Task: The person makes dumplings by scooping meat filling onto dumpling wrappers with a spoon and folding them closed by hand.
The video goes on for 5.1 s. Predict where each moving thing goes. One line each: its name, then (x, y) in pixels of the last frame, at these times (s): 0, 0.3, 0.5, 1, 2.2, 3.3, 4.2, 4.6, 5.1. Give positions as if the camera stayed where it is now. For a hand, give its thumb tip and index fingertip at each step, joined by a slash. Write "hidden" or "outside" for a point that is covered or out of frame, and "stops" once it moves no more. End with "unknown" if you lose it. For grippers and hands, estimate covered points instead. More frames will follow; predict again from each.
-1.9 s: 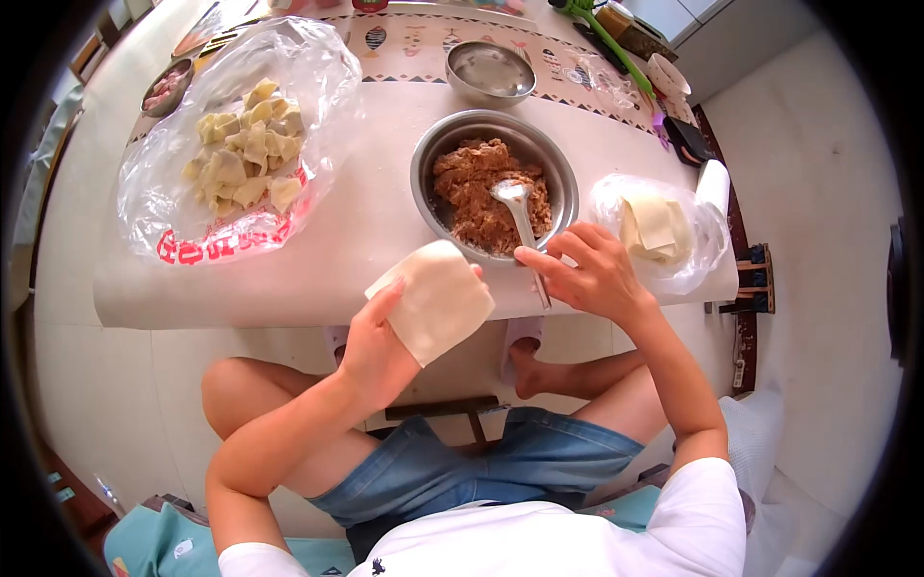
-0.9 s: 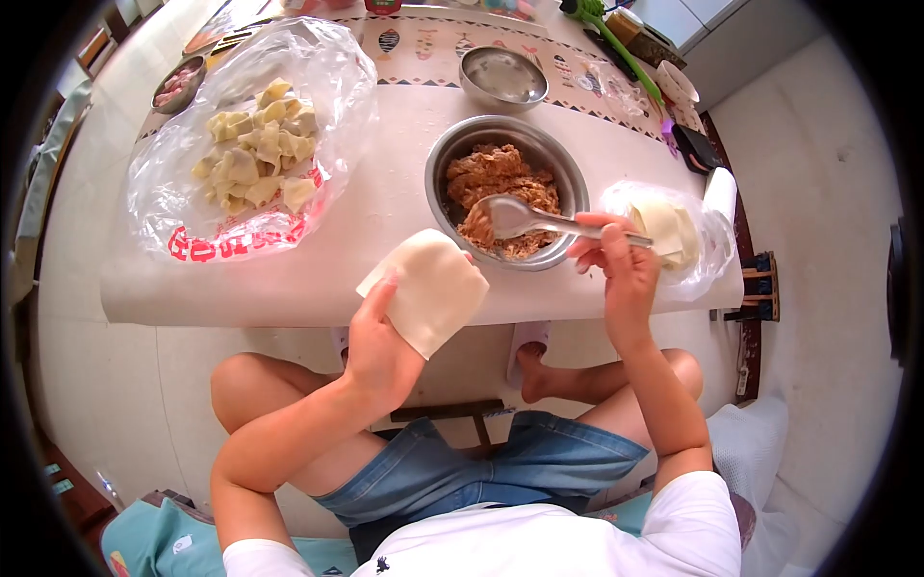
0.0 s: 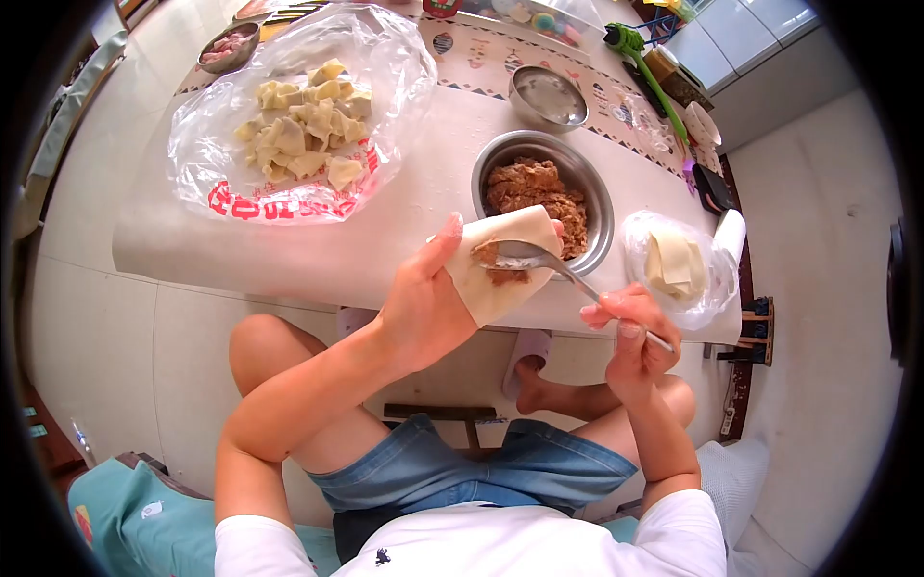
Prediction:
metal spoon: (563, 270) (588, 250) (614, 254) (597, 282) (567, 245) stops
square dumpling wrapper: (500, 263) (496, 261) (490, 251) (475, 229) (514, 256) (517, 271) (519, 249) (534, 255) (529, 280)
left hand: (459, 209)/(532, 221) (456, 211)/(519, 222) (455, 208)/(511, 215) (429, 188)/(504, 183) (466, 214)/(538, 222) (466, 221)/(539, 229) (536, 273)/(546, 247) (523, 258)/(537, 240) (522, 250)/(559, 262)
right hand: (627, 315)/(603, 296) (653, 295)/(630, 270) (694, 283)/(661, 265) (662, 278)/(634, 278) (539, 349)/(545, 276) (536, 314)/(542, 312) (564, 257)/(572, 256) (548, 291)/(584, 243) (559, 310)/(555, 300)

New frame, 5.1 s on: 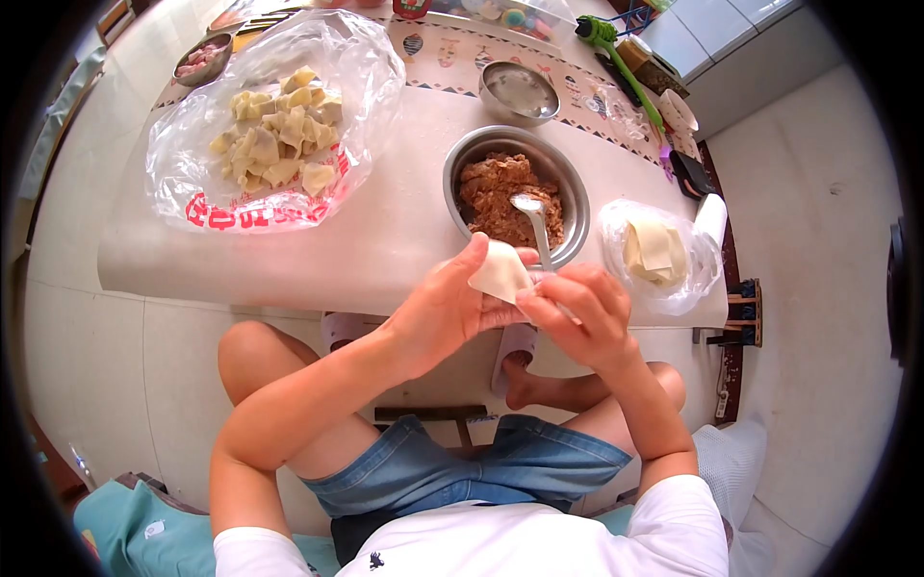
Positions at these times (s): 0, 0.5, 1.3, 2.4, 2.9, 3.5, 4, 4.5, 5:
square dumpling wrapper: (502, 273) (494, 260) hidden (463, 235) (464, 223) (491, 245) (516, 233) (451, 169) (489, 200)
left hand: (492, 243)/(532, 254) (490, 255)/(508, 231) unknown
right hand: (535, 302)/(529, 291) (513, 337)/(502, 311) (594, 217)/(614, 174) (672, 109)/(688, 99) (641, 96)/(656, 87) (507, 284)/(512, 279) (533, 204)/(523, 200) (519, 83)/(517, 79) (509, 201)/(513, 188)

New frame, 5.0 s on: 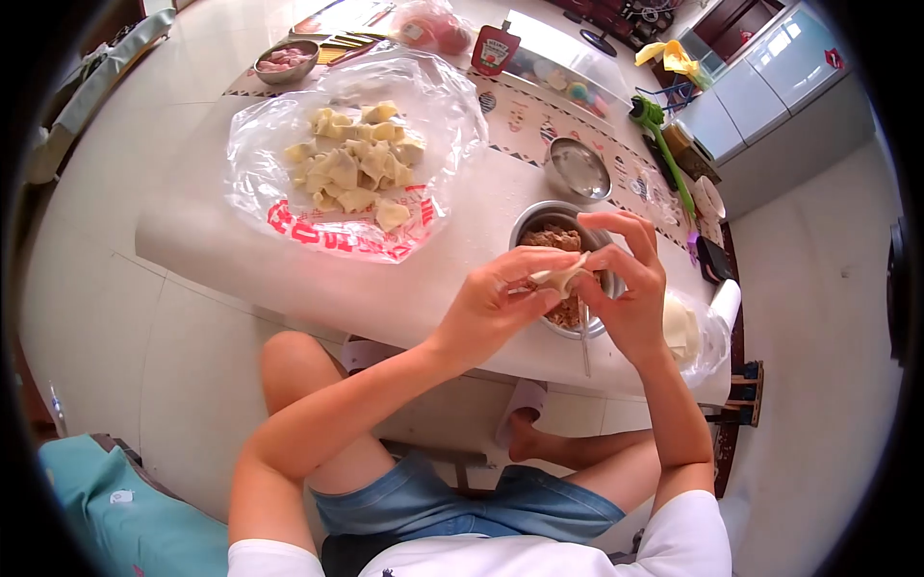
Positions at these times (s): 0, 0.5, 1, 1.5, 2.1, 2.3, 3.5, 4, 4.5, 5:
square dumpling wrapper: (563, 276) (562, 299) hidden hidden hidden hidden hidden hidden hidden hidden
square dumpling wrapper: hidden hidden hidden (668, 327) (662, 325) (667, 326) (580, 341) (582, 362) (565, 363) (574, 397)
square dumpling wrapper: hidden hidden hidden hidden hidden hidden (634, 357) (660, 346) (685, 335) (685, 335)
left hand: (554, 297)/(571, 254) (561, 319)/(572, 285) (469, 181)/(495, 169) (540, 251)/(561, 244) (555, 271)/(571, 264) (563, 285)/(580, 278) (563, 317)/(569, 321) (580, 328)/(579, 333) (576, 351)/(578, 344) (584, 376)/(580, 377)
right hand: (576, 277)/(584, 269) (586, 299)/(582, 284) (678, 329)/(684, 317) (675, 331)/(677, 332) (667, 321)/(673, 321) (681, 315)/(679, 315) (677, 349)/(658, 331) (638, 364)/(657, 326) (589, 368)/(596, 355) (603, 386)/(593, 381)

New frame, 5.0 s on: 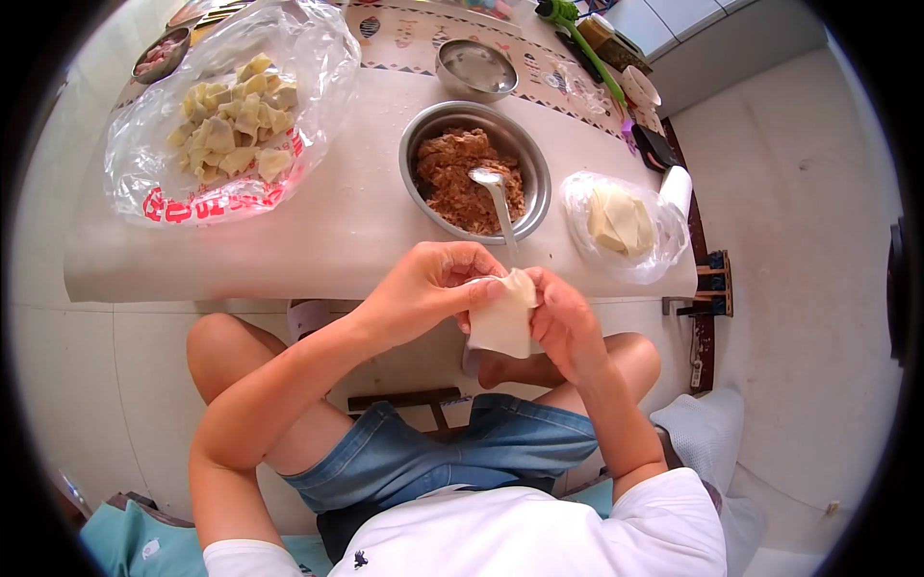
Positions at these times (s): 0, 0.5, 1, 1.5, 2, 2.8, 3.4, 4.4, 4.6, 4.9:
metal spoon: (502, 212) (502, 212) (542, 175) (517, 225) (524, 207) (544, 212) (540, 204) (567, 168) (530, 188) (529, 191)
square dumpling wrapper: (502, 313) (466, 239) (377, 214) (413, 243) (375, 199) (415, 212) (419, 215) (435, 222) (434, 224) (454, 240)
left hand: (504, 285)/(503, 287) (438, 223)/(484, 227) (350, 188)/(383, 176) (388, 214)/(419, 207) (344, 184)/(380, 161) (362, 177)/(428, 170) (368, 181)/(433, 181) (387, 184)/(454, 189) (390, 180)/(454, 183) (412, 189)/(478, 202)
right hand: (534, 294)/(522, 289) (470, 299)/(453, 286) (549, 215)/(542, 192) (538, 254)/(533, 244) (542, 227)/(534, 219) (622, 274)/(582, 245) (624, 221)/(580, 212) (622, 181)/(591, 176) (560, 187)/(563, 168) (478, 316)/(481, 276)

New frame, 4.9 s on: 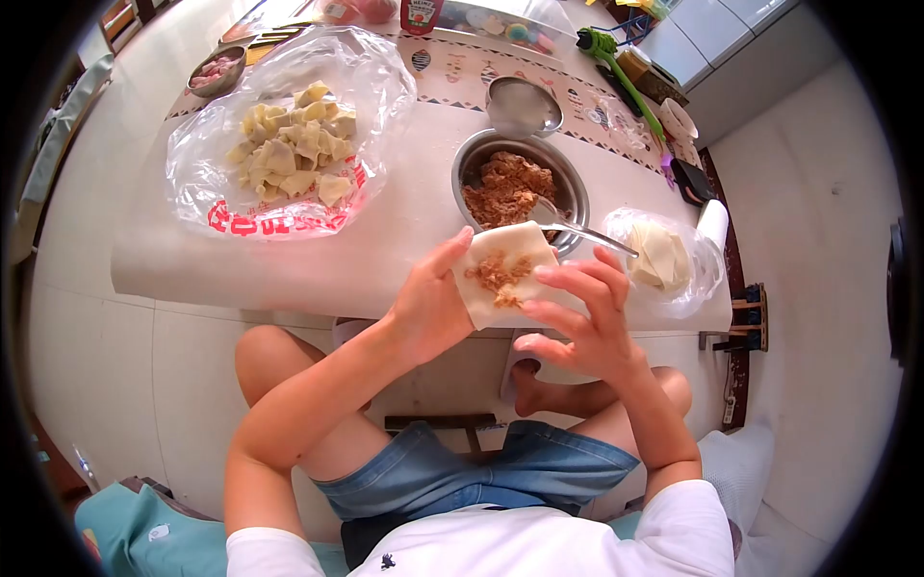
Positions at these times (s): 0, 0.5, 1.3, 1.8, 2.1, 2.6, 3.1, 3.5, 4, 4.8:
square dumpling wrapper: (504, 273) (501, 275) (501, 273) (500, 259) (503, 246) (514, 251) (516, 229) (468, 171) (487, 199) (498, 245)
left hand: (469, 225)/(526, 238) (464, 229)/(522, 239) (470, 227)/(530, 240) (501, 264)/(521, 238) (517, 274)/(525, 233) (501, 248)/(533, 248) (501, 265)/(508, 223) (471, 206)/(464, 157) (481, 236)/(479, 178) (501, 271)/(512, 222)
right hand: (522, 343)/(528, 307) (511, 330)/(511, 304) (498, 317)/(500, 305) (523, 286)/(533, 255) (538, 267)/(551, 263) (543, 275)/(542, 265) (532, 236)/(536, 208) (520, 95)/(524, 99) (512, 218)/(512, 184) (527, 246)/(523, 226)

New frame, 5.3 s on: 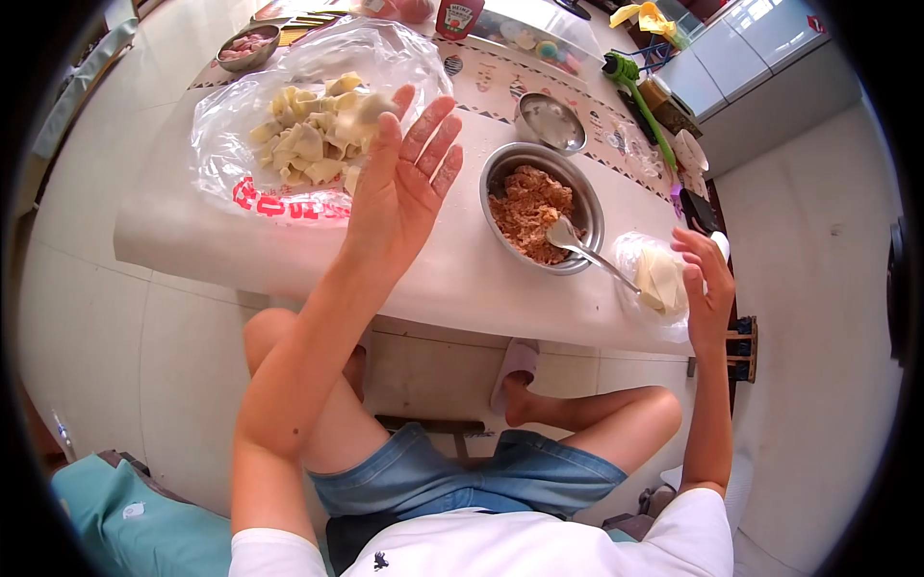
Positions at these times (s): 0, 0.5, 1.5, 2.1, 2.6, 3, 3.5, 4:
metal spoon: (595, 258) (595, 258) (595, 258) (595, 258) (589, 242) (578, 281) (588, 260) (545, 292)
square dumpling wrapper: (660, 280) (657, 277) (694, 273) (473, 221) (475, 255) (465, 235) (493, 255) (506, 255)
left hand: (379, 115)/(413, 93) (538, 227)/(562, 213) (557, 255)/(583, 272) (458, 222)/(481, 205) (449, 218)/(479, 221) (434, 198)/(476, 200) (467, 213)/(512, 222) (474, 220)/(517, 228)
right hand: (683, 260)/(679, 232) (652, 287)/(659, 284) (741, 260)/(730, 252) (616, 287)/(627, 259) (606, 287)/(603, 263) (587, 342)/(585, 323) (628, 289)/(610, 270) (594, 281)/(565, 283)

